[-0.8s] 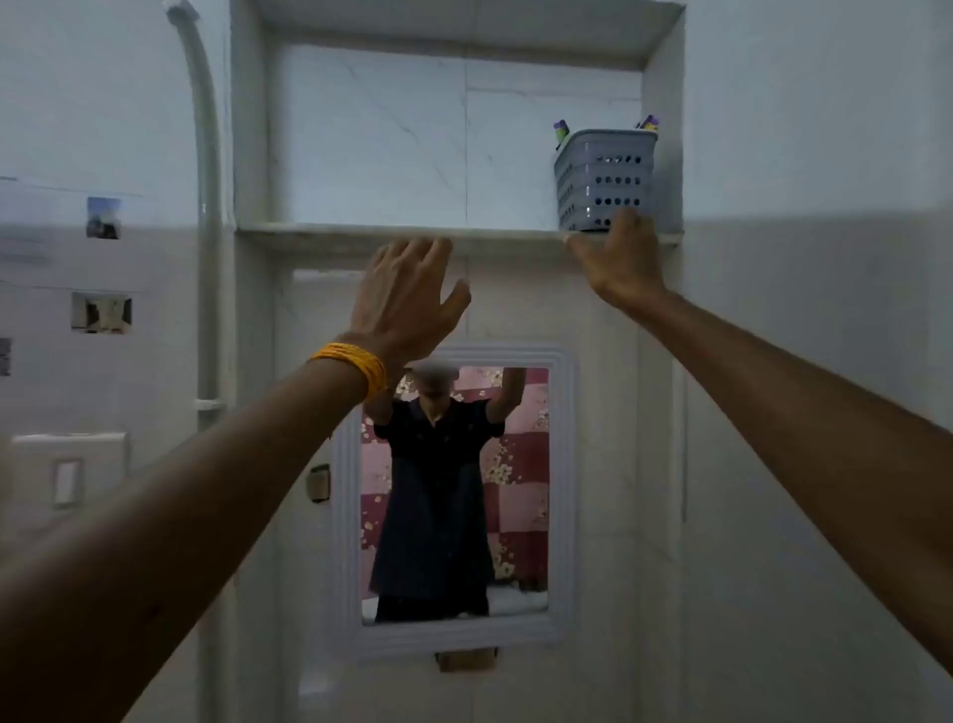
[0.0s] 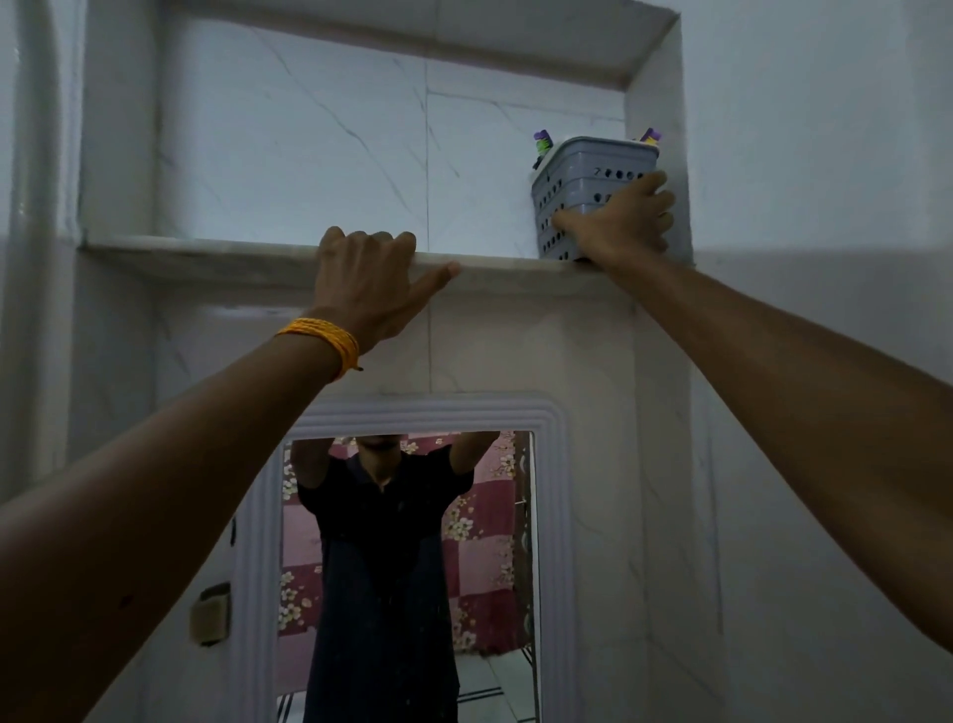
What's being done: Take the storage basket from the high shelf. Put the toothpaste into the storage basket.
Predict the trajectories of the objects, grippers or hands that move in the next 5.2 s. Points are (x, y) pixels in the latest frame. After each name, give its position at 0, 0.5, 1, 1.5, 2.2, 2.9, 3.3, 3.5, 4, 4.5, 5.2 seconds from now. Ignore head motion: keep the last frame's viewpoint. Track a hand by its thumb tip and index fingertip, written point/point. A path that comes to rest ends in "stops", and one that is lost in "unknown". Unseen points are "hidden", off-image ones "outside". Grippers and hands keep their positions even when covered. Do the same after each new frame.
gray perforated storage basket: (593, 200) (611, 172) (641, 497) outside outside outside outside outside outside outside outside
left hand: (452, 264)/(392, 272) (458, 316)/(410, 265) (416, 612)/(402, 549) outside outside outside outside outside outside outside outside
right hand: (553, 218)/(663, 178) (558, 194)/(671, 150) (583, 531)/(677, 434) outside outside outside outside outside outside outside outside

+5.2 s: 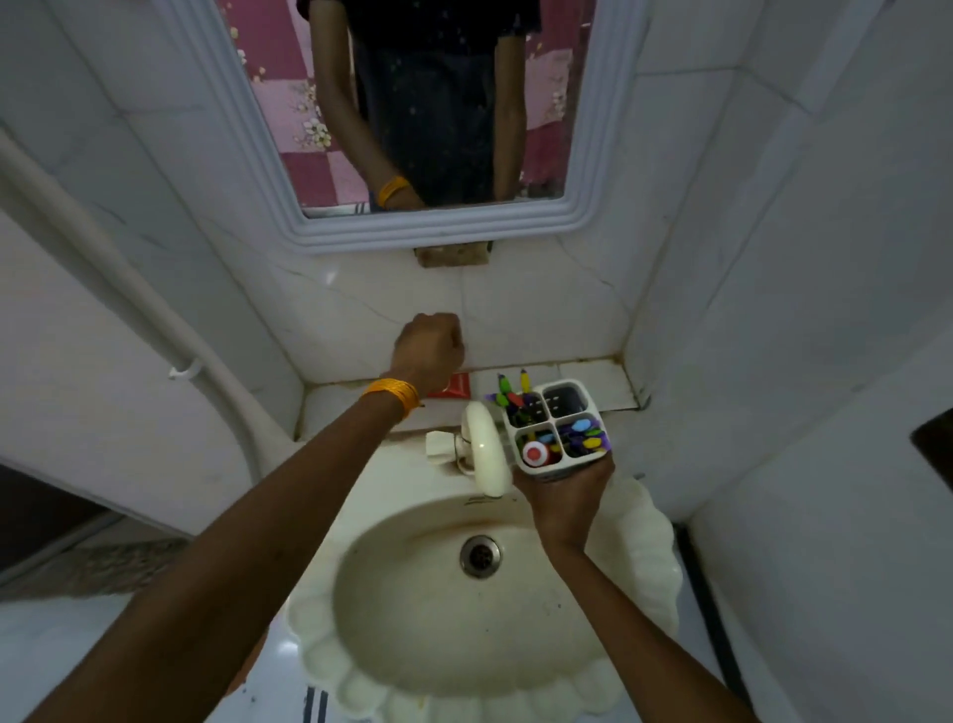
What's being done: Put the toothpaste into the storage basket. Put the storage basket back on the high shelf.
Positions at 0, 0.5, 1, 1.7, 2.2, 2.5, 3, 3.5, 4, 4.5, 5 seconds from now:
gray perforated storage basket: (555, 429) (557, 431) (554, 431) (554, 435) (555, 432) (556, 434) (564, 415) (675, 188) hidden hidden hidden
red toothpaste tube: (536, 450) (536, 451) (534, 450) (534, 450) (534, 449) (533, 449) (547, 423) (690, 108) hidden hidden hidden
purple and red tube with white cap: (450, 386) (440, 387) (452, 332) (561, 368) (563, 392) (565, 395) (564, 376) (691, 61) hidden hidden hidden
left hand: (453, 346)/(454, 345) (414, 400)/(407, 385) (441, 330)/(439, 307) (550, 359)/(570, 343) (561, 390)/(564, 375) (562, 396)/(567, 379) (507, 307)/(498, 297) outside/(378, 31) unknown
right hand: (507, 464)/(587, 437) (505, 468)/(583, 436) (506, 464)/(586, 436) (505, 464)/(588, 436) (503, 467)/(584, 439) (501, 469)/(583, 439) (521, 449)/(596, 416) (607, 207)/(745, 154) unknown

